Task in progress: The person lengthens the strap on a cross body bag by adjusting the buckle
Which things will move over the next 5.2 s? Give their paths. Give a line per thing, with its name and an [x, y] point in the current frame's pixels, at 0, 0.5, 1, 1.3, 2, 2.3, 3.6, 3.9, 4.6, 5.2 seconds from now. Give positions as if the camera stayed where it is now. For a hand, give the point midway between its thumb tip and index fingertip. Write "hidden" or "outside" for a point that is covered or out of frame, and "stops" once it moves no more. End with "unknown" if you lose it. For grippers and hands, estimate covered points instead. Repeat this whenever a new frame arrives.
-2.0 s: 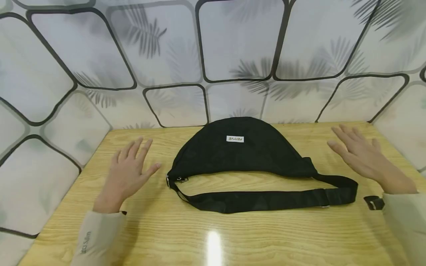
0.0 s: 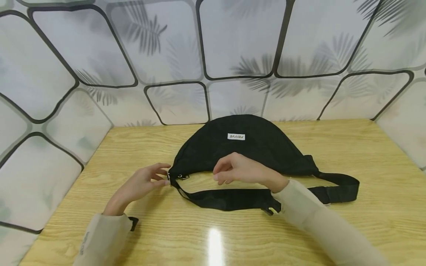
left hand: [172, 173] [175, 172] [175, 170] [176, 169] [176, 169] [176, 166] [182, 170] [185, 172] stops
right hand: [214, 177] [200, 181] [189, 182] [186, 182] [189, 171] [187, 167] [191, 169] [188, 168] [194, 174] [192, 175]

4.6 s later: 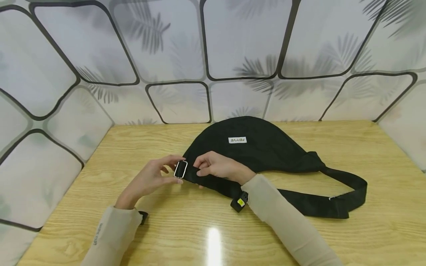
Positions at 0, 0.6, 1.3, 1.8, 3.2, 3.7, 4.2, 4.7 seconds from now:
right hand: [195, 174] [193, 175] [194, 174] [203, 177] [205, 175] [192, 166] [182, 171] [181, 171]

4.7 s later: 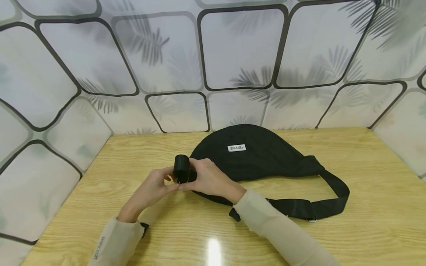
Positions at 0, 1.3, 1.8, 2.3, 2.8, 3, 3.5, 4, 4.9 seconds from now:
left hand: [184, 181] [184, 178] [183, 178] [181, 177] [181, 176] [181, 177] [180, 176] [179, 175] [225, 169]
right hand: [180, 180] [193, 176] [202, 176] [211, 173] [220, 171] [222, 172] [234, 172] [234, 174] [231, 171]

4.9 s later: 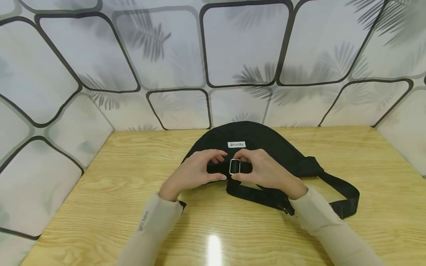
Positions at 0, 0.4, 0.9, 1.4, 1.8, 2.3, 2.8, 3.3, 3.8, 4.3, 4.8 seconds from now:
left hand: [226, 166] [236, 171] [236, 173] [233, 170] [235, 168] [232, 168] [236, 170] [234, 166] [238, 171] [234, 167] [233, 173]
right hand: [233, 169] [233, 168] [234, 170] [242, 168] stops

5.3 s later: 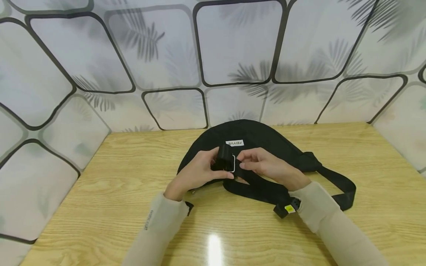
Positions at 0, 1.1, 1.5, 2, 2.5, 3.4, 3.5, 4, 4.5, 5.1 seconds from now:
left hand: [232, 168] [232, 168] [235, 169] [232, 170] [232, 169] [231, 167] [230, 166] [227, 165] [220, 165] [214, 166]
right hand: [239, 167] [237, 166] [237, 164] [236, 160] [226, 163] [229, 162] [230, 162] [236, 162] [245, 158] [258, 163]

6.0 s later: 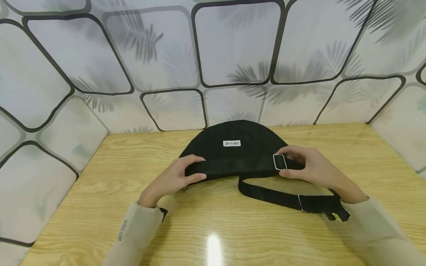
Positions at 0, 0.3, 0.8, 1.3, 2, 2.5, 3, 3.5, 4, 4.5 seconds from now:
left hand: [207, 169] [209, 170] [230, 166] [254, 165] [270, 168] [270, 169] [272, 163] stops

